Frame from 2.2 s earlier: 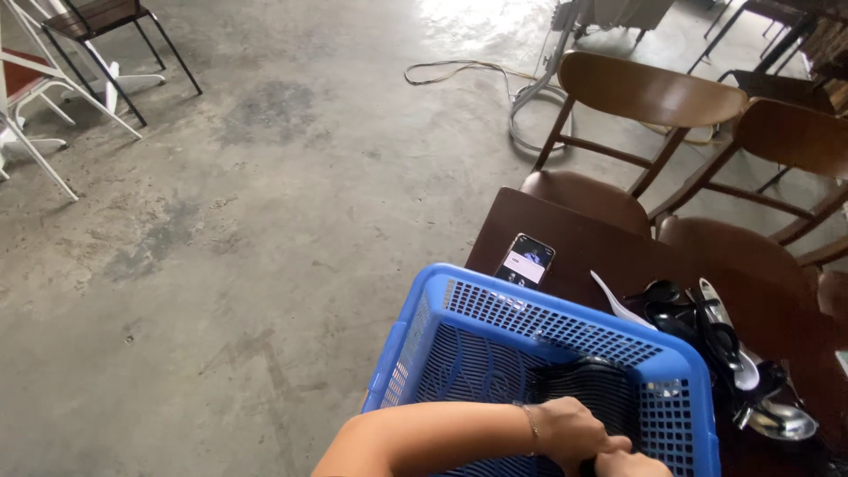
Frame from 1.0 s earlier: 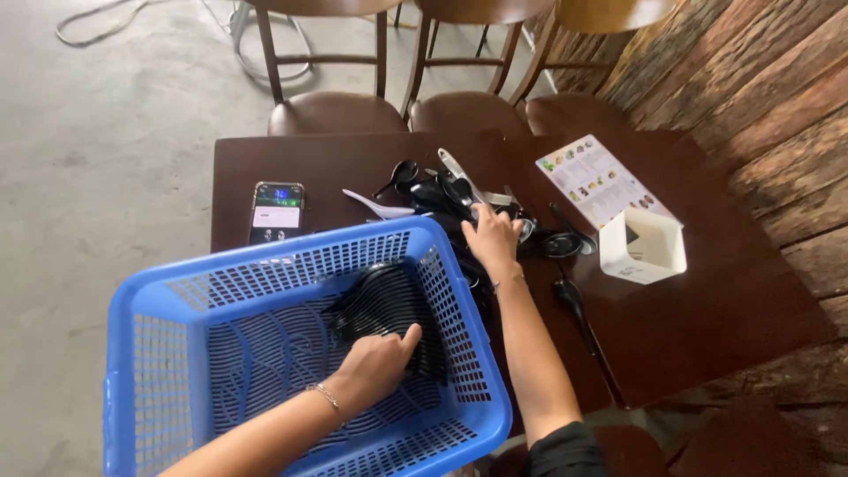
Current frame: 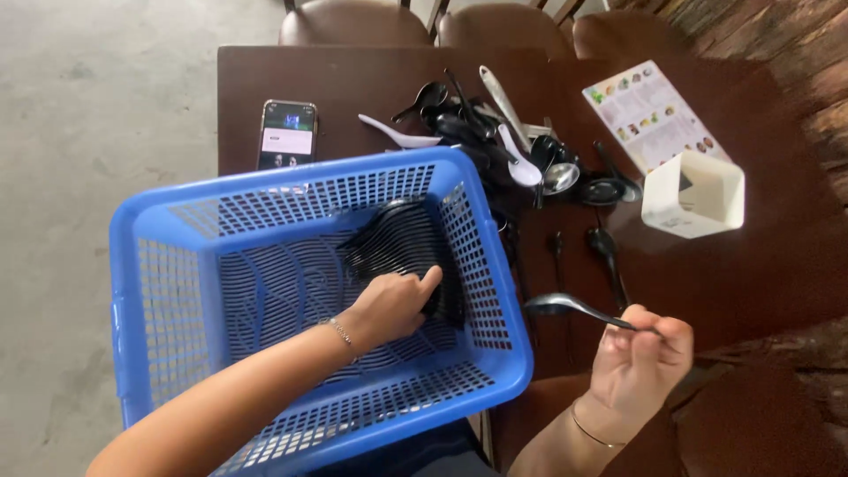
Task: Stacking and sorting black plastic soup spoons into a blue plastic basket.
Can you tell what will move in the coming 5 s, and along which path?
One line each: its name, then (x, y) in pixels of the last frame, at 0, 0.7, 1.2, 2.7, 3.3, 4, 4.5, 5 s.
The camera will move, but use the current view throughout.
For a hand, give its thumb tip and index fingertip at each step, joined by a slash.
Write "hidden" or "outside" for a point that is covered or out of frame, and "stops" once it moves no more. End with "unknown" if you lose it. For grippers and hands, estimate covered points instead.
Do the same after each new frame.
nested stack of black soup spoons: (408, 254) (404, 262) (406, 263) (414, 286) (417, 281) (422, 276) (418, 272) (404, 265)
left hand: (419, 314)/(431, 274) (420, 324)/(429, 286) (425, 311)/(431, 291) (393, 263)/(382, 237) (387, 259)/(409, 224) (404, 285)/(414, 225) (389, 336)/(426, 240) (428, 345)/(455, 280)
right hand: (644, 337)/(655, 325) (450, 356)/(437, 345) (430, 342)/(424, 334) (442, 345)/(450, 331) (439, 350)/(406, 282) (411, 334)/(395, 319) (424, 330)/(425, 331) (426, 338)/(433, 324)

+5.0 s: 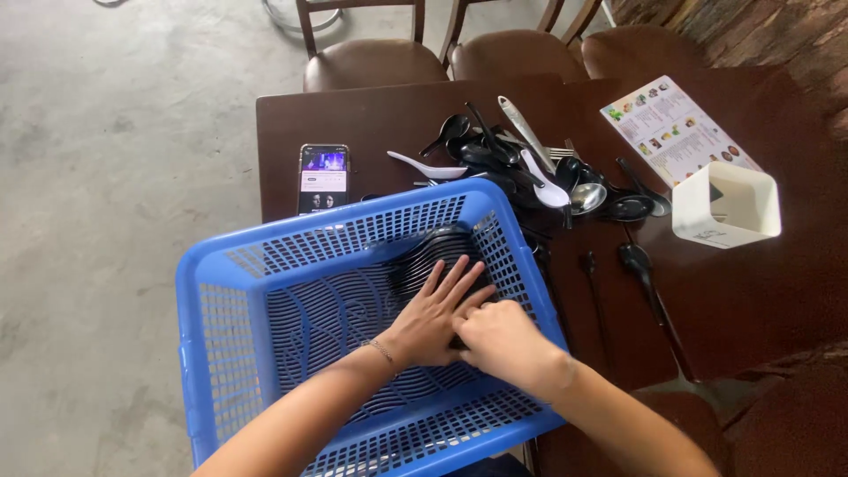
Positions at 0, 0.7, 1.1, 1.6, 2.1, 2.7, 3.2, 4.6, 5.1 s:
nested stack of black soup spoons: (440, 276) (443, 292) (445, 290) (446, 292) (442, 297) (437, 282) (439, 284) (442, 283) (444, 294)
black plastic soup spoon: (567, 178) (564, 192) (622, 235) hidden hidden hidden hidden hidden hidden
black plastic soup spoon: (623, 208) (623, 208) (623, 208) (623, 208) (623, 208) (623, 208) (623, 208) (371, 412) (327, 444)
left hand: (469, 354)/(491, 287) (454, 356)/(487, 293) (459, 354)/(491, 292) (468, 362)/(495, 299) (466, 355)/(489, 297) (447, 369)/(489, 287) (454, 352)/(488, 289) (465, 336)/(498, 294) (462, 361)/(496, 302)
right hand: (467, 346)/(473, 332) (571, 225)/(567, 229) (697, 271)/(686, 271) (426, 426)/(436, 407) (473, 390)/(476, 387) (467, 345)/(473, 345) (526, 239)/(530, 239) (442, 388)/(454, 376) (365, 457)/(336, 419)

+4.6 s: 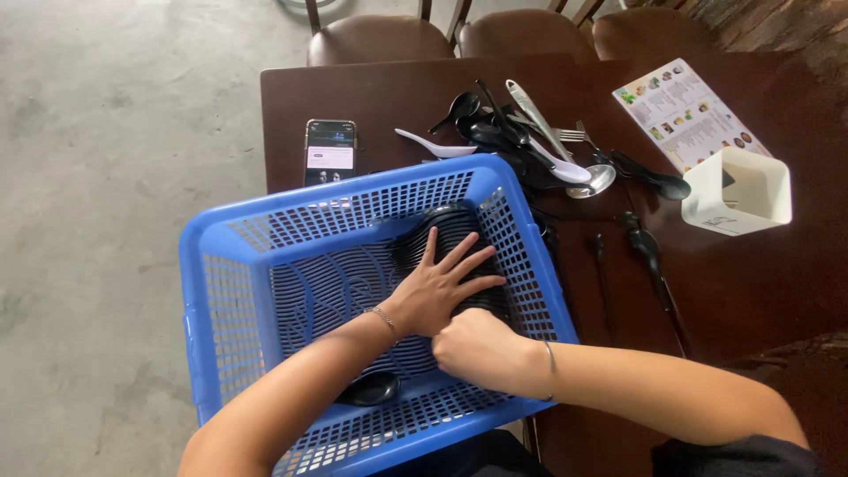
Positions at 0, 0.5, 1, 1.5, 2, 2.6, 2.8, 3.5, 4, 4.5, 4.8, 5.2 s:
black plastic soup spoon: (380, 387) (339, 417) (354, 412) (390, 396) (447, 344) hidden hidden hidden hidden hidden hidden hidden
black plastic soup spoon: (648, 254) (648, 254) (648, 254) (648, 254) (648, 254) (648, 254) (648, 254) (648, 254) (666, 237) (500, 353) (490, 367) (473, 351)
left hand: (469, 318)/(504, 276) (466, 342)/(501, 284) (466, 346)/(500, 288) (467, 343)/(498, 284) (474, 333)/(504, 275) (468, 342)/(504, 274) (468, 339)/(505, 277) (472, 340)/(500, 274) (469, 340)/(498, 273) (476, 336)/(497, 269) stops
right hand: (446, 368)/(458, 357) (370, 433)/(341, 397) (397, 417)/(396, 413) (433, 394)/(428, 394) (499, 346)/(500, 349) (496, 334)/(492, 320) (500, 338)/(501, 328) (648, 217)/(651, 203) (634, 249)/(662, 220) (537, 376)/(507, 377) (532, 367)/(505, 374) (493, 345)/(486, 338)

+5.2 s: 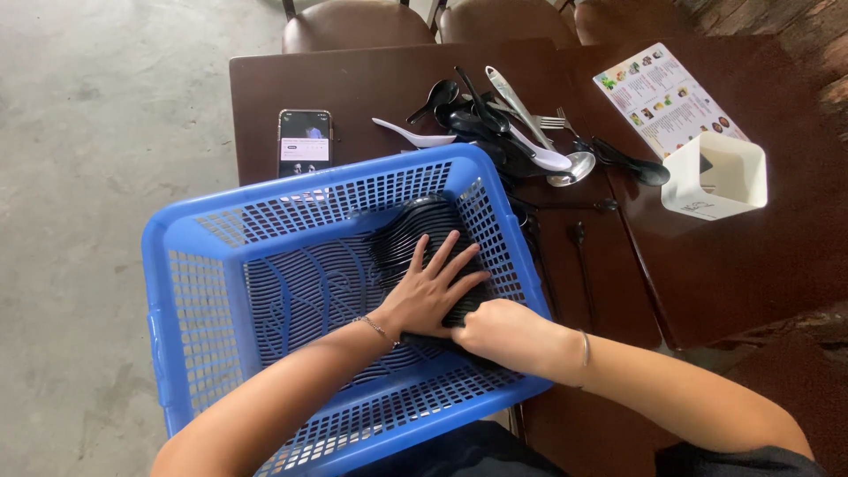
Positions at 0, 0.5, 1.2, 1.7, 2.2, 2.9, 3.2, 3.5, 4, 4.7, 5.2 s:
black plastic soup spoon: (640, 167) (640, 167) (640, 167) (640, 167) (620, 165) (631, 199) (567, 256) (521, 297) (443, 367) hidden hidden
left hand: (461, 330)/(485, 272) (457, 334)/(487, 274) (453, 351)/(489, 270) (468, 332)/(489, 269) (464, 344)/(491, 278) (464, 338)/(489, 272) (464, 338)/(489, 272) (465, 324)/(491, 271) (467, 341)/(489, 278) (464, 339)/(489, 277) (460, 352)/(490, 287)
right hand: (480, 342)/(473, 336) (469, 352)/(468, 348) (470, 335)/(472, 330) (477, 330)/(486, 328) (630, 173)/(637, 154) (692, 215)/(685, 214) (551, 343)/(541, 334) (461, 360)/(435, 344) (481, 342)/(478, 335) (479, 348)/(482, 348) (481, 340)/(486, 336)

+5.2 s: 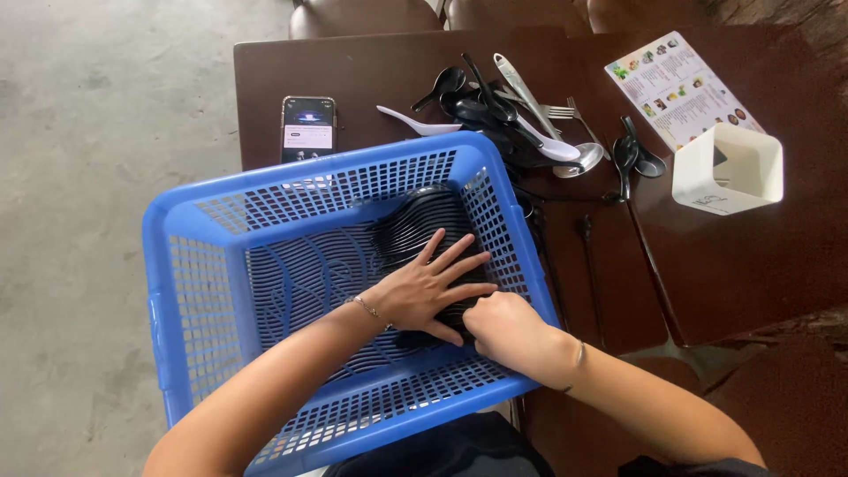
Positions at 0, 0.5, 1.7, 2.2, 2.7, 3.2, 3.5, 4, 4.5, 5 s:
nested stack of black soup spoons: (433, 262) (436, 267) (440, 275) (441, 276) (439, 276) (440, 281) (439, 281) (439, 280) (436, 275) (442, 273)
black plastic soup spoon: (624, 159) (624, 159) (640, 203) (564, 303) (544, 380) (519, 370) (522, 363) (509, 379) (417, 384) (429, 374)
right hand: (485, 337)/(489, 333) (494, 276)/(505, 270) (652, 230)/(626, 229) (538, 323)/(527, 307) (640, 420)/(525, 374) (562, 418)/(544, 389) (531, 371)/(539, 314) (522, 391)/(510, 354) (467, 377)/(450, 360) (474, 363)/(483, 361)

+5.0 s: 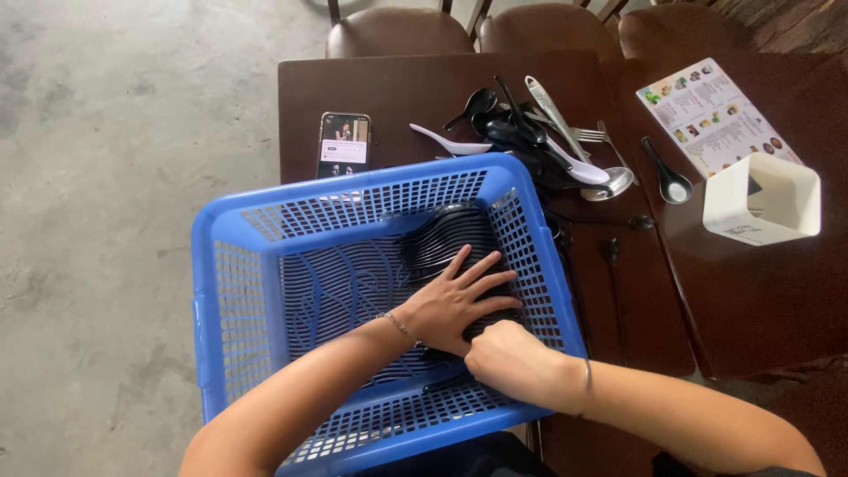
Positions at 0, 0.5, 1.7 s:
left hand: (468, 354)/(521, 303) (463, 374)/(518, 306) (461, 378)/(505, 293)
right hand: (489, 372)/(498, 370) (505, 372)/(509, 372) (609, 302)/(610, 296)

